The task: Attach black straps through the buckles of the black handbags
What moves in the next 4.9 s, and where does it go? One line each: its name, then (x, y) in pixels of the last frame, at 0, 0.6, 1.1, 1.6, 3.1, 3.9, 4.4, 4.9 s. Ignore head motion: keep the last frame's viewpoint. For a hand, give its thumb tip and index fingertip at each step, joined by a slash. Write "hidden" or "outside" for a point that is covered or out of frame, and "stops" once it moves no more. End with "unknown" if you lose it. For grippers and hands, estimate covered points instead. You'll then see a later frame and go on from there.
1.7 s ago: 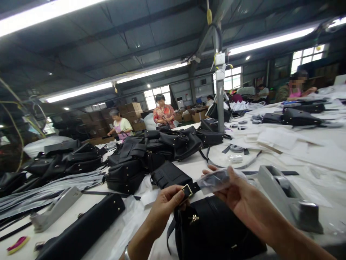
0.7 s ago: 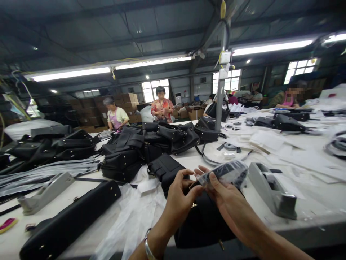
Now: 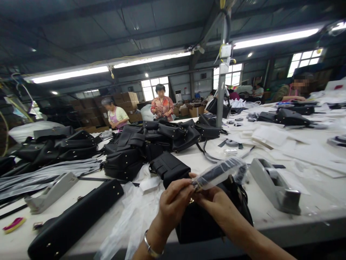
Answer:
black handbag with gold buckle strap: (212, 212) (214, 208) (212, 208) (215, 207) (211, 193) stops
long clear plastic handle sleeve: (223, 170) (220, 158) (220, 159) (217, 161) (202, 146) (204, 150) (205, 147) (207, 149)
left hand: (190, 191)/(195, 187) (183, 184)/(189, 186) (190, 188)/(188, 175) (186, 184)/(189, 177) (200, 187)/(195, 175) (178, 220)/(183, 216) (169, 206)/(168, 208) (165, 207)/(166, 210)
right hand: (191, 193)/(185, 185) (192, 187)/(186, 177) (200, 180)/(192, 174) (191, 197)/(187, 183) (215, 154)/(216, 151) (203, 229)/(198, 229) (206, 240)/(201, 232) (197, 253)/(192, 248)

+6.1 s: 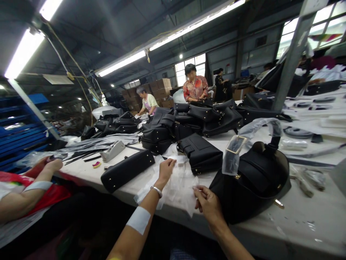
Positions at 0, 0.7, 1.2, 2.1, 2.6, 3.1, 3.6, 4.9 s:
long clear plastic handle sleeve: (251, 128) (251, 128) (251, 127) (259, 132) (261, 130) (262, 130) (262, 129) (259, 131)
short clear plastic sleeve: (190, 199) (188, 197) (197, 223) (196, 246) (197, 247) (196, 252) (195, 257) (194, 251)
left hand: (176, 160)/(175, 162) (195, 185)/(193, 186) (204, 217)/(199, 215) (207, 238)/(203, 225) (207, 238)/(204, 226) (204, 236)/(202, 226) (204, 238)/(202, 227) (203, 231)/(203, 225)
right hand: (194, 187)/(193, 190) (190, 194)/(191, 194) (227, 219)/(228, 212) (212, 208)/(216, 224) stops

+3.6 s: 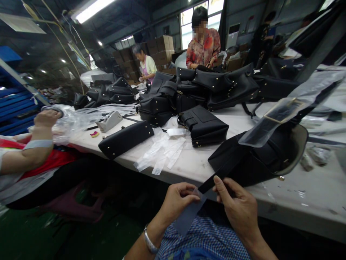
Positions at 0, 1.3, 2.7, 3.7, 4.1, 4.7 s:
long clear plastic handle sleeve: (303, 92) (297, 95) (296, 90) (294, 91) (297, 91) (301, 92)
short clear plastic sleeve: (190, 212) (190, 208) (189, 176) (192, 202) stops
left hand: (200, 199)/(198, 191) (200, 194)/(199, 189) (181, 166)/(174, 157) (200, 194)/(199, 195) (196, 198)/(190, 199) (195, 194)/(193, 197)
right hand: (214, 179)/(215, 191) (212, 177)/(214, 191) (200, 189)/(195, 189) (213, 186)/(208, 185) (213, 183)/(212, 185) (210, 181)/(210, 184)

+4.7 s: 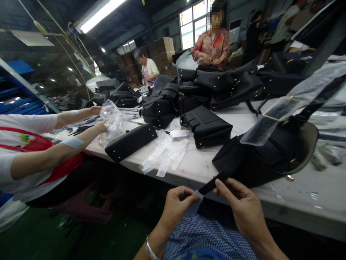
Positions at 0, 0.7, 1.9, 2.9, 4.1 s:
black handbag with gold buckle strap: (266, 153) (267, 153) (272, 148) (255, 147) (261, 146)
long clear plastic handle sleeve: (305, 90) (306, 89) (297, 95) (284, 99) (290, 97)
short clear plastic sleeve: (195, 204) (197, 206) (221, 173) (217, 168) (220, 173)
left hand: (200, 196)/(198, 200) (201, 199)/(202, 201) (230, 156)/(231, 160) (215, 165)/(217, 165) (217, 169)/(222, 182)
right hand: (215, 183)/(215, 186) (216, 183)/(216, 185) (229, 165)/(224, 170) (223, 159)/(225, 175) (222, 163)/(229, 182)

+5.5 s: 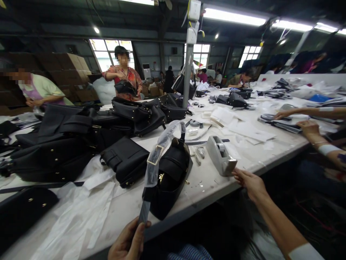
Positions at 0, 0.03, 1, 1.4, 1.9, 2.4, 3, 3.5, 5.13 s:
black handbag with gold buckle strap: (170, 178) (170, 178) (164, 178) (164, 177) (170, 176) (171, 178) (166, 181) (161, 187) (166, 173)
long clear plastic handle sleeve: (165, 138) (165, 138) (167, 141) (162, 136) (159, 137) (166, 136) (173, 140) (162, 135) (165, 130)
short clear plastic sleeve: (144, 214) (144, 214) (144, 226) (142, 225) (144, 224) (146, 223) (151, 223) (151, 234) hidden
right hand: (234, 170)/(234, 174) (233, 172)/(233, 176) (147, 223)/(144, 236) (142, 223)/(138, 232) (137, 234)/(138, 220) unknown

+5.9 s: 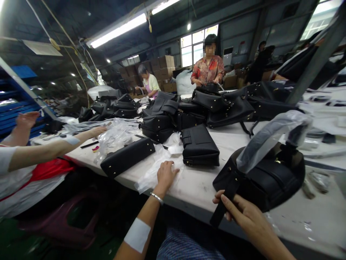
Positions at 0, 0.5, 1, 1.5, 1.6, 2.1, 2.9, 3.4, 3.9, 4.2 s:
black handbag with gold buckle strap: (262, 177) (266, 180) (268, 182) (269, 183) (267, 183) (270, 183) (271, 182) (270, 180) (264, 180) (264, 181)
long clear plastic handle sleeve: (273, 129) (274, 130) (273, 131) (280, 133) (281, 133) (287, 129) (277, 128) (278, 131) (275, 132) (276, 135)
short clear plastic sleeve: (174, 166) (191, 172) (211, 209) (201, 220) (199, 223) (204, 221) (210, 230) (228, 204) (226, 201) (234, 200)
left hand: (177, 169)/(176, 164) (191, 177)/(190, 173) (216, 198)/(215, 190) (213, 209)/(205, 208) (212, 214)/(202, 211) (210, 228)/(204, 219) (218, 209)/(217, 211) (237, 187)/(235, 187) (229, 197)/(228, 197) (230, 207)/(236, 201)
right hand: (221, 196)/(215, 196) (218, 197)/(212, 194) (218, 202)/(216, 201) (228, 206)/(219, 207) (229, 205)/(219, 204) (234, 199)/(226, 195) (230, 201)/(220, 194) (241, 197)/(232, 201) (235, 194)/(232, 201) (238, 195)/(235, 208)

